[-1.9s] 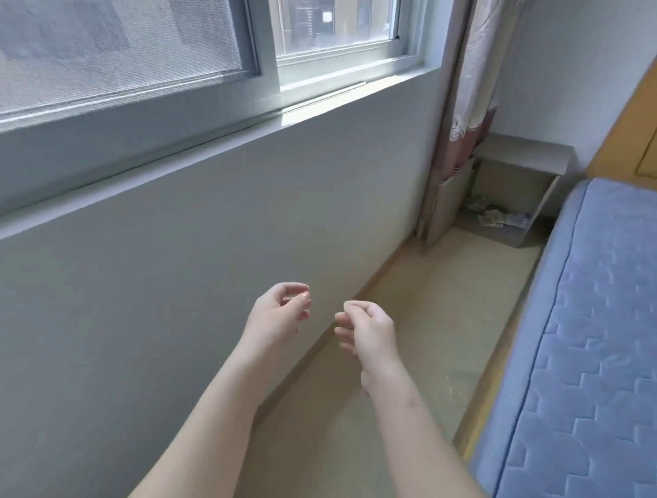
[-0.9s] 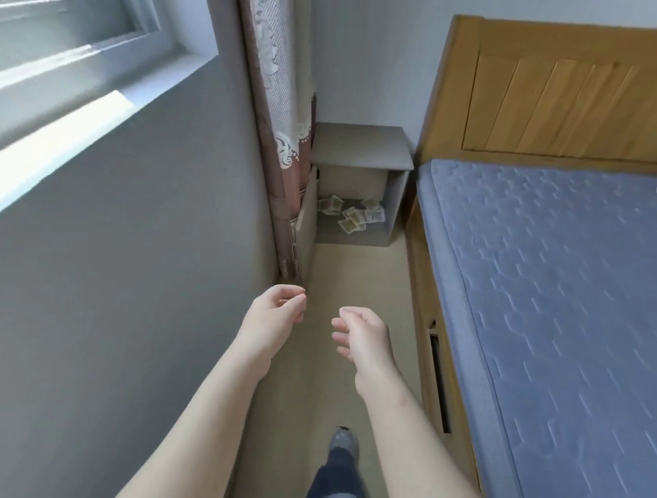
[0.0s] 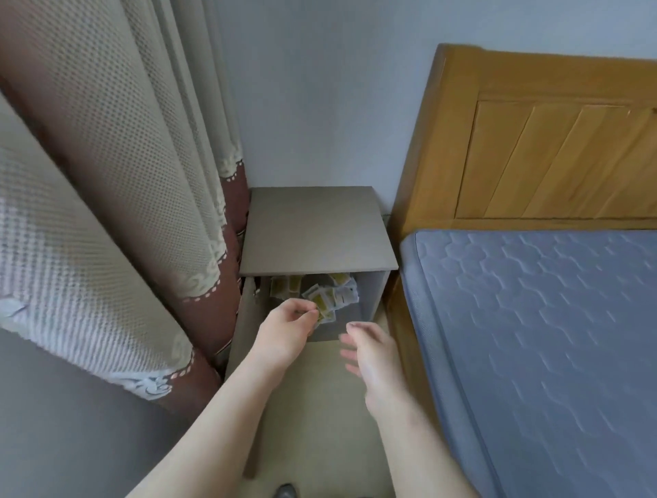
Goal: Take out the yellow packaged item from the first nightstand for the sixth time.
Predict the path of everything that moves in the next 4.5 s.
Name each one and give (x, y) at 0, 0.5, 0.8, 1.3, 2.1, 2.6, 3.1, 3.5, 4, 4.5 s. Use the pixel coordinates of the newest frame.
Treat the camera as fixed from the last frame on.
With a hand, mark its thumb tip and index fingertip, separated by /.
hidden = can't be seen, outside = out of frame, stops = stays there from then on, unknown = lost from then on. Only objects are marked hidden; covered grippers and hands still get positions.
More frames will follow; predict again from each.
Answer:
bunch of yellow-and-white packets: (326, 301) (326, 301) (326, 301) (326, 301) (318, 309) (305, 316) (306, 321) (307, 327) stops
left hand: (315, 308)/(321, 307) (323, 278)/(326, 275) (309, 309)/(311, 309) (300, 323)/(300, 318) (321, 323)/(316, 308) (303, 324)/(293, 314) (312, 326)/(300, 313) (304, 327)/(297, 321) (303, 329)/(278, 333) (306, 335)/(300, 327)
right hand: (349, 325)/(344, 322) (349, 284)/(345, 284) (328, 313)/(325, 314) (321, 319)/(321, 316) (320, 301)/(324, 287) (307, 324)/(307, 309) (307, 329)/(309, 307) (316, 329)/(318, 315) (311, 324)/(320, 307) (314, 333)/(312, 321)

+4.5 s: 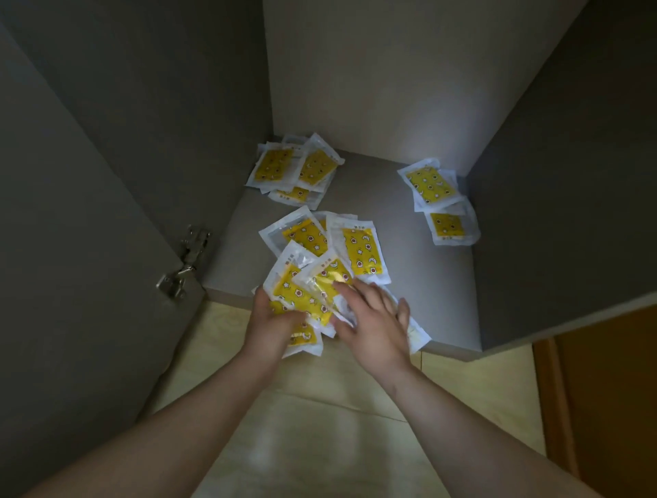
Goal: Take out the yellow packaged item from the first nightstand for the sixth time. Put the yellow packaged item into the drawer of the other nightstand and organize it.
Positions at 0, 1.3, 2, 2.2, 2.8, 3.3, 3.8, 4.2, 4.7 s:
bunch of yellow-and-white packets: (307, 297) (302, 402) (302, 396) (297, 406) outside hidden hidden hidden hidden
left hand: (305, 310)/(291, 282) (299, 394)/(297, 382) (291, 380)/(297, 383) (273, 363)/(284, 383) outside unknown
right hand: (331, 311)/(333, 275) (355, 421)/(368, 352) (317, 363)/(316, 363) (302, 377)/(308, 378) (294, 464)/(309, 489) unknown

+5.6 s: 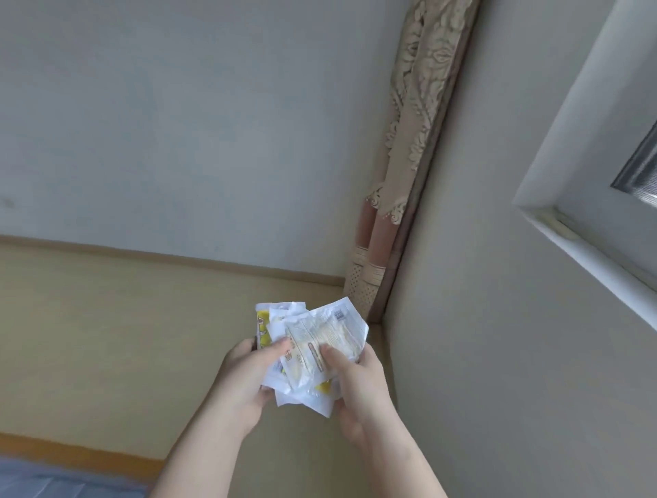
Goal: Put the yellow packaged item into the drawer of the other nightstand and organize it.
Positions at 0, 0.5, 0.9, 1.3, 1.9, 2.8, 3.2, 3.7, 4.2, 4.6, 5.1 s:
bunch of yellow-and-white packets: (309, 352) (251, 230) (196, 204) (95, 176) (1, 138) outside outside outside outside outside hidden
left hand: (288, 339)/(290, 335) (236, 223)/(240, 223) (181, 202)/(181, 208) (81, 175)/(84, 181) outside outside outside outside outside outside unknown
right hand: (318, 348)/(320, 334) (256, 223)/(256, 219) (201, 198)/(196, 194) (104, 171)/(100, 171) (7, 137)/outside outside outside outside outside outside unknown

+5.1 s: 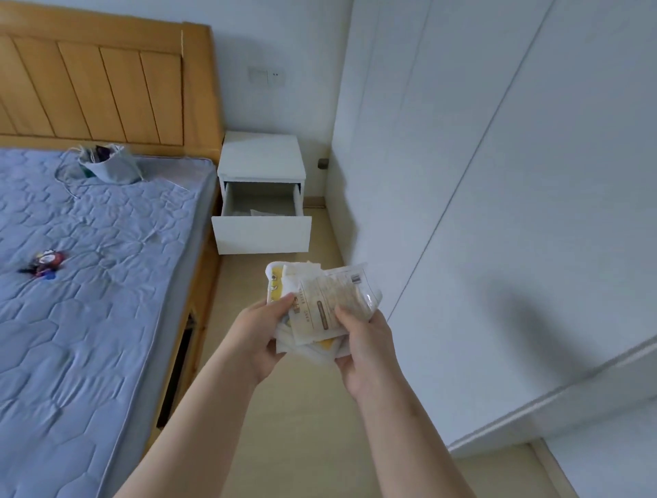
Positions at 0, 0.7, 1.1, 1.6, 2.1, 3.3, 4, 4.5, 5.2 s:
bunch of yellow-and-white packets: (321, 309) (292, 158) (261, 132) (256, 136) (266, 180) (280, 220) stops
left hand: (297, 301)/(304, 301) (282, 157)/(287, 157) (246, 137)/(246, 134) (255, 140)/(257, 137) (267, 174)/(264, 175) (268, 214)/(268, 219) (263, 214)/(264, 220) (268, 216)/(265, 219) (274, 218)/(272, 208)
right hand: (333, 312)/(335, 295) (299, 156)/(300, 156) (284, 124)/(287, 120) (265, 129)/(262, 136) (273, 183)/(271, 183) (285, 220)/(287, 221) (275, 217)/(274, 217) (282, 215)/(289, 209) (279, 219)/(283, 213)

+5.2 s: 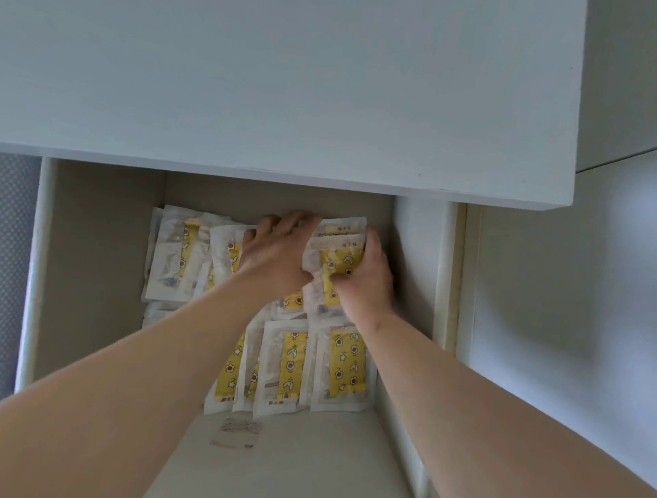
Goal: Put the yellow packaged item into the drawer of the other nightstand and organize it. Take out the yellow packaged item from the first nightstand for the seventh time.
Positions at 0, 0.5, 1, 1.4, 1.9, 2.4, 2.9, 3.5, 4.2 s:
bunch of yellow-and-white packets: (326, 267) (329, 274) (302, 272) (299, 271) (278, 269) (282, 267) (278, 269) (290, 273) (290, 273)
left hand: (314, 270)/(318, 205) (318, 261)/(322, 225) (282, 283)/(294, 218) (277, 284)/(278, 204) (248, 275)/(263, 207) (243, 282)/(252, 205) (225, 289)/(237, 207) (191, 300)/(199, 224) unknown
right hand: (332, 273)/(354, 228) (343, 265)/(357, 222) (306, 289)/(315, 217) (308, 285)/(316, 216) (283, 294)/(295, 219) (291, 294)/(312, 219) (282, 299)/(293, 223) (259, 306)/(289, 241) unknown

